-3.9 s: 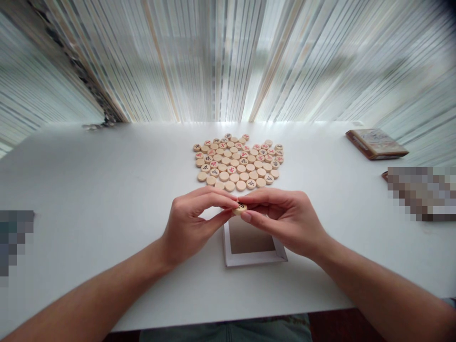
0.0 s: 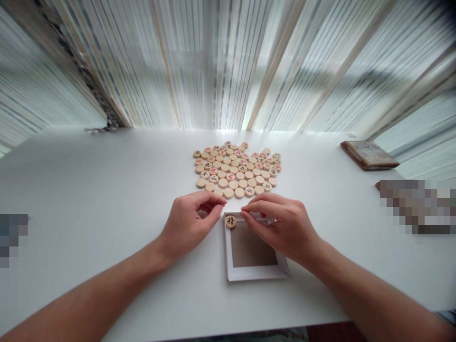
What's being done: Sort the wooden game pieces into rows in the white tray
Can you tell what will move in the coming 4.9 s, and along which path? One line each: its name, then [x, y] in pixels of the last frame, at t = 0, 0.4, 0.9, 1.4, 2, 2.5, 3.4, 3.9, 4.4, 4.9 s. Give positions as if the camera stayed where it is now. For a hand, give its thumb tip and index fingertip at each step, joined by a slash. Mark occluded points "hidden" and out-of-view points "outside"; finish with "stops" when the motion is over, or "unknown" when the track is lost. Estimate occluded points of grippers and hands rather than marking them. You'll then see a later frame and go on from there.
round wooden piece with red character: hidden hidden hidden [261, 152] [265, 151] [229, 200] [235, 213] [235, 210] [233, 205] [236, 208]
left hand: [221, 206]/[225, 207] [210, 191]/[213, 192] [199, 182]/[202, 184] [200, 183]/[204, 186] [202, 185]/[207, 187] [231, 205]/[231, 202] [238, 214]/[238, 211] [238, 212]/[241, 208] [237, 205]/[238, 198] [242, 220]/[242, 202]
right hand: [244, 214]/[242, 218] [250, 199]/[248, 206] [277, 158]/[273, 157] [257, 156]/[258, 152] [259, 149]/[262, 149] [230, 204]/[229, 195] [234, 218]/[239, 211] [238, 210]/[237, 207] [236, 207]/[227, 194] [232, 222]/[231, 203]

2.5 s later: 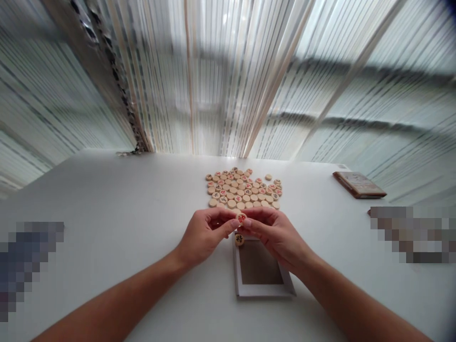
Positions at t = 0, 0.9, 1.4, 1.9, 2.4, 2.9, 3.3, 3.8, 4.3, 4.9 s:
round wooden piece with red character: [242, 219] [247, 229] [247, 227] [246, 223] [248, 226] [249, 231] [248, 228] [251, 230] [248, 229] [252, 230]
left hand: [243, 222]/[242, 220] [249, 231]/[249, 229] [250, 228]/[251, 226] [249, 223]/[250, 217] [253, 236]/[252, 220] [252, 241]/[257, 230] [253, 236]/[253, 225] [251, 233]/[253, 230] stops
right hand: [244, 222]/[241, 214] [247, 233]/[250, 228] [249, 227]/[248, 224] [248, 225]/[239, 213] [245, 237]/[243, 221] [247, 232]/[249, 231] [247, 230]/[244, 222] [248, 242]/[247, 230] [248, 229]/[243, 223] [247, 242]/[247, 227]

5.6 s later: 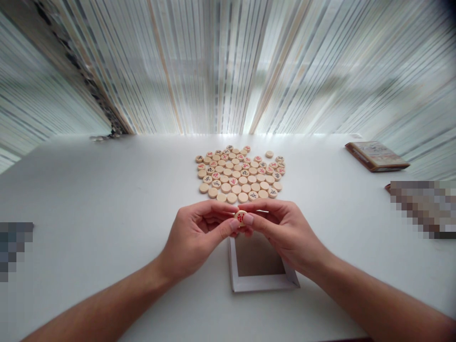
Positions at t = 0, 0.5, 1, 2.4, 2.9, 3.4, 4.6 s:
left hand: [245, 223]/[244, 215] [238, 222]/[238, 212] [240, 222]/[239, 207] [248, 233]/[251, 217] [248, 234]/[250, 216] [247, 234]/[253, 218] [236, 227]/[243, 229]
right hand: [241, 221]/[238, 208] [239, 233]/[243, 209] [241, 220]/[239, 203] [234, 240]/[242, 226] [242, 218]/[246, 230] [237, 243]/[246, 230] [237, 240]/[233, 223]

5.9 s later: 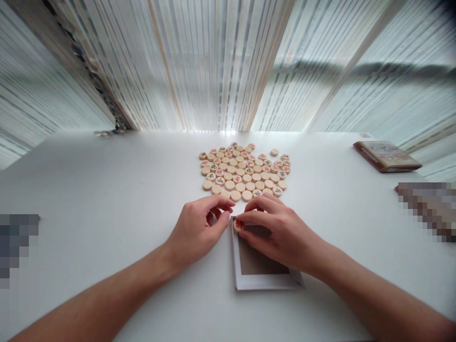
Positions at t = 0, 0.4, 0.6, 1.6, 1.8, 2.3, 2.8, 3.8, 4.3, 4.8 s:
left hand: [228, 212]/[236, 209] [227, 212]/[235, 209] [227, 212]/[235, 209] [227, 210]/[234, 207] [227, 207]/[232, 205] [206, 183]/[207, 185] [205, 184]/[207, 188] [198, 178]/[199, 182] [198, 179]/[201, 183] [200, 182]/[204, 185]
right hand: [242, 227]/[236, 226] [242, 226]/[236, 224] [242, 227]/[236, 225] [243, 225]/[237, 222] [243, 222]/[240, 217] [265, 190]/[263, 198] [287, 166]/[283, 174] [293, 160]/[297, 156] [281, 154]/[283, 150] [275, 153]/[277, 152]

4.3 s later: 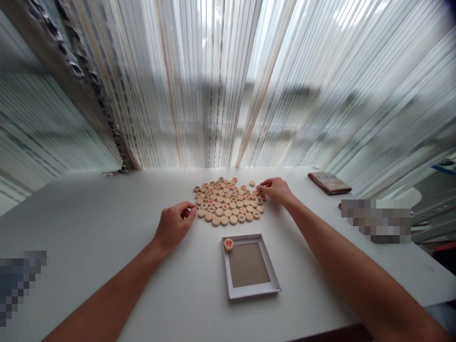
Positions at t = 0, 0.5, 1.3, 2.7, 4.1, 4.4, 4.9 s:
round wooden piece with black cross-like character: [259, 187] [258, 188] [239, 222] [235, 224] [240, 229] [240, 229] [236, 227]
left hand: [196, 208]/[197, 212] [198, 210]/[200, 214] [239, 224]/[238, 227] [240, 234]/[239, 221] [239, 241]/[242, 232] [245, 245]/[243, 233] [239, 237]/[236, 229]
right hand: [259, 184]/[261, 182] [253, 185]/[255, 184] [238, 224]/[238, 221] [238, 231]/[235, 222] [236, 246]/[238, 231] [236, 240]/[238, 233] [237, 240]/[234, 225]

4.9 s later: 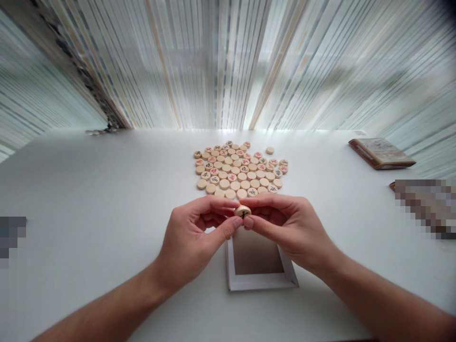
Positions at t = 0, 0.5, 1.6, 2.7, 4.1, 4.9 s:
round wooden piece with black cross-like character: [243, 212] [243, 209] [241, 209] [246, 225] [245, 221] [244, 221]
left hand: [246, 221]/[241, 209] [241, 219]/[241, 208] [244, 217]/[242, 208] [252, 235]/[261, 220] [253, 227]/[254, 213] [241, 225]/[245, 219]
right hand: [242, 229]/[239, 204] [242, 223]/[244, 203] [241, 222]/[235, 200] [238, 229]/[251, 235] [239, 254]/[242, 228] [240, 234]/[241, 221]

